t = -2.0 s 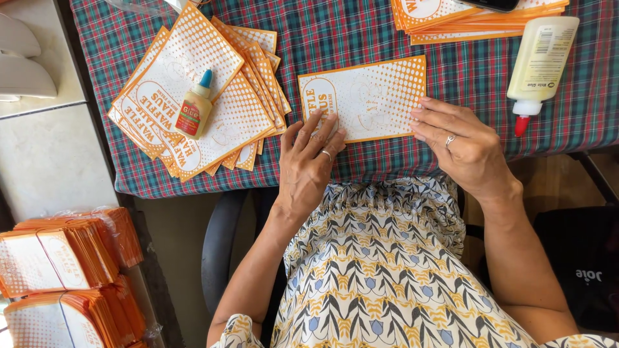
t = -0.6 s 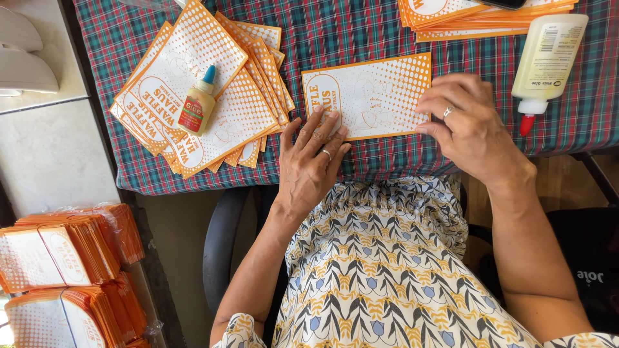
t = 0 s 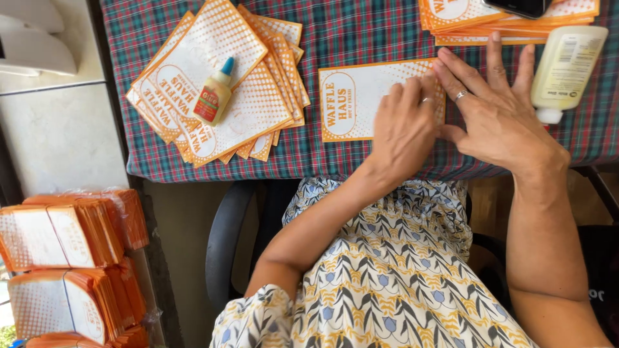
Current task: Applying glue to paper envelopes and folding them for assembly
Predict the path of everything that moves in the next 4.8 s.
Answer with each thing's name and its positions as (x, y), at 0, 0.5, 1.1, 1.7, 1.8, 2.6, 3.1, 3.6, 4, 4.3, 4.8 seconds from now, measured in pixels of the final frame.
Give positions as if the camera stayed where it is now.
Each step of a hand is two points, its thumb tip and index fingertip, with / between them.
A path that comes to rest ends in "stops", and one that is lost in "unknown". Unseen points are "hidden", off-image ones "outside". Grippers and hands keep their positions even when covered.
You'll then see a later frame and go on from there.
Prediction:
large white glue bottle with red tip: (565, 72) (565, 72) (565, 72) (565, 72) (565, 72) (565, 72) (565, 72) (565, 72) (565, 72) (568, 69) outside
small yellow glue bottle with blue tip: (214, 95) (214, 95) (214, 95) (214, 95) (214, 95) (209, 83) (155, 58) (231, 69) (219, 85) stops
black smartphone: (520, 6) (520, 6) (520, 6) outside outside outside outside outside stops
orange and white Waffle Haus envelope: (380, 101) (382, 100) (384, 99) (351, 145) (300, 100) (245, 91) (232, 77) stops
orange and white Waffle Haus envelope: (469, 10) (469, 10) (469, 10) outside outside outside outside (406, 87) (401, 91) stops
left hand: (429, 107)/(427, 79) (338, 91)/(322, 67) (318, 107)/(328, 53) (330, 155)/(350, 127) (275, 146)/(279, 98) (226, 103)/(201, 88) (215, 80)/(144, 67) (280, 74)/(229, 44) (395, 133)/(395, 116) (394, 132)/(393, 122) (388, 133)/(388, 121)
right hand: (440, 133)/(437, 61) (435, 134)/(439, 61) (468, 62)/(474, 32) (466, 16)/(460, 3) (466, 11)/(462, 2) (473, 15)/(464, 4) (470, 9)/(470, 1) (359, 142)/(359, 127) (573, 74)/outside (554, 75)/(570, 59) (609, 79)/outside

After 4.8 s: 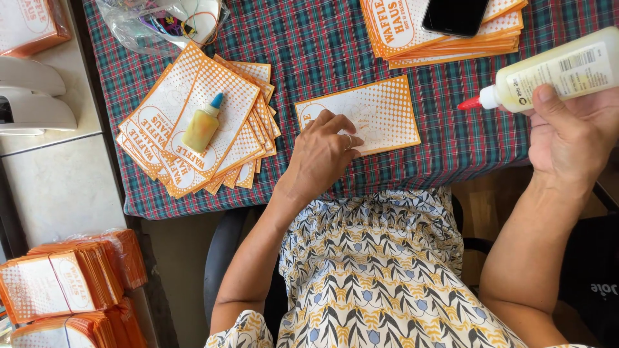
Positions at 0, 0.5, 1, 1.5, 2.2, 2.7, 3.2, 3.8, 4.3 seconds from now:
large white glue bottle with red tip: (551, 75) (494, 90) (466, 90) (459, 73) (474, 121) (387, 152) (419, 130) (486, 93) (494, 95)
left hand: (360, 152)/(358, 142) (371, 141)/(375, 135) (387, 129)/(366, 116) (389, 133)/(369, 87) (382, 127)/(369, 120) (361, 113)/(373, 126) (351, 118)/(375, 118) (327, 166)/(335, 157) (329, 164)/(334, 152)
right hand: (538, 85)/(575, 47) (484, 99)/(519, 76) (453, 96)/(480, 78) (446, 77)/(476, 54) (463, 129)/(490, 114) (381, 157)/(403, 150) (424, 136)/(442, 116) (474, 97)/(485, 94) (401, 146)/(397, 145)

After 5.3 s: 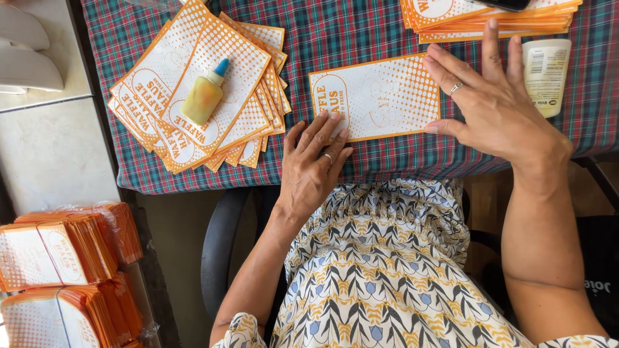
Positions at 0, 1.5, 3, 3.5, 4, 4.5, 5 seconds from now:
large white glue bottle with red tip: (545, 77) (545, 77) (545, 77) (545, 77) (539, 86) (595, 92) (555, 99)
small yellow glue bottle with blue tip: (204, 96) (204, 96) (217, 87) (165, 72) (195, 92) stops
black smartphone: (503, 4) outside outside stops
orange and white Waffle Haus envelope: (375, 98) (384, 152) (183, 71) (204, 64) stops
orange and white Waffle Haus envelope: (450, 9) outside (383, 89) (378, 98) (380, 102) (381, 101) (396, 102)
left hand: (351, 148)/(348, 133) (362, 172)/(392, 134) (215, 98)/(203, 90) (168, 90)/(159, 79) (364, 134)/(358, 121) (385, 134)/(382, 135) (391, 113)/(384, 102)
right hand: (431, 134)/(425, 57) (467, 10)/(439, 2) (365, 148)/(357, 136) (408, 146)/(423, 111) (531, 101)/(589, 62) (582, 101)/outside (533, 111)/(577, 94)

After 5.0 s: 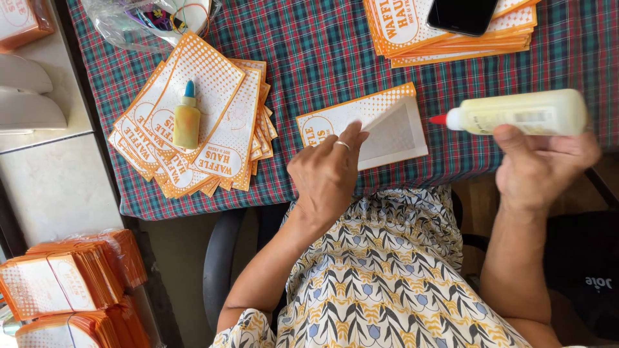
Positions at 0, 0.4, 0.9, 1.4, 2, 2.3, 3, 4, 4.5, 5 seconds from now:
large white glue bottle with red tip: (516, 115) (499, 107) (475, 105) (471, 92) (474, 137) (398, 165) (527, 95) (519, 90) stops
left hand: (366, 134)/(359, 125) (372, 154)/(395, 127) (397, 141)/(380, 94) (397, 144)/(381, 99) (379, 136)/(378, 106) (371, 118)/(380, 111) (390, 175)/(390, 169) (334, 173)/(342, 163) (362, 150)/(355, 145) (302, 149)/(294, 114)
right hand: (499, 124)/(538, 107) (486, 118)/(519, 98) (462, 111)/(492, 96) (459, 99)/(487, 86) (462, 144)/(488, 136) (393, 172)/(411, 169) (535, 97)/(548, 77) (406, 152)/(407, 146) (423, 151)/(397, 85) (420, 151)/(397, 88)

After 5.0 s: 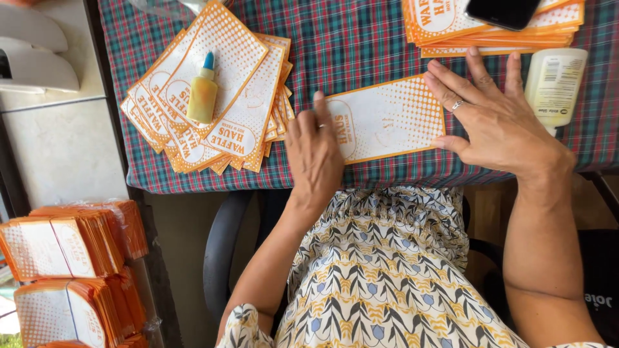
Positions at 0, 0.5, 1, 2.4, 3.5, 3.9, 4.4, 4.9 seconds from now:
large white glue bottle with red tip: (554, 90) (554, 90) (554, 90) (554, 90) (532, 103) (494, 101) (474, 97) (474, 98)
black smartphone: (503, 12) outside outside (501, 15) stops
orange and white Waffle Haus envelope: (382, 119) (387, 123) (276, 93) (238, 99) stops
orange and white Waffle Haus envelope: (456, 15) outside (452, 4) (356, 115) (360, 116) (360, 118) stops
orange and white Waffle Haus envelope: hidden hidden outside (462, 30) stops
left hand: (320, 133)/(317, 95) (424, 193)/(397, 124) (250, 141)/(254, 100) (339, 125)/(338, 108) (364, 130)/(345, 98) (386, 138)/(383, 122) (393, 136)/(380, 87) (394, 138)/(379, 87)
right hand: (442, 146)/(427, 77) (459, 39)/(434, 9) (461, 32)/(446, 28) (499, 101)/(507, 91) (513, 115)/(546, 99) (477, 112)/(513, 96) (456, 105)/(491, 95) (456, 105)/(489, 91)

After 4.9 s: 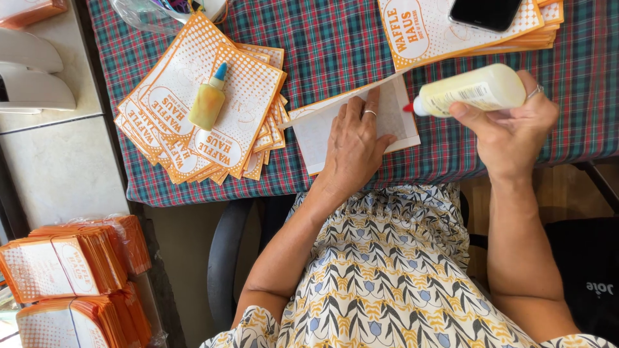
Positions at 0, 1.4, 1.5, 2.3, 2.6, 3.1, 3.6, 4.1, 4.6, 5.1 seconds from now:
large white glue bottle with red tip: (469, 94) (403, 146) (469, 115) (515, 85) stops
orange and white Waffle Haus envelope: (354, 122) (352, 115) (352, 117) (353, 122) (353, 121) (354, 122) (364, 128) (329, 138) (368, 111) (370, 110)
left hand: (392, 137)/(375, 88) (365, 115)/(380, 101) (376, 126)/(381, 114) (334, 166)/(331, 156) (334, 166)/(331, 155) (333, 164)/(332, 155) (404, 119)/(397, 91) (349, 132)/(342, 96) (413, 145)/(412, 94) (333, 80)/(316, 55)
right hand: (452, 102)/(483, 86) (399, 158)/(416, 142) (472, 124)/(500, 89) (407, 142)/(402, 139) (404, 137)/(403, 134) (422, 144)/(402, 82) (438, 153)/(426, 95) (425, 142)/(429, 97) (406, 151)/(423, 95) (396, 153)/(420, 97)

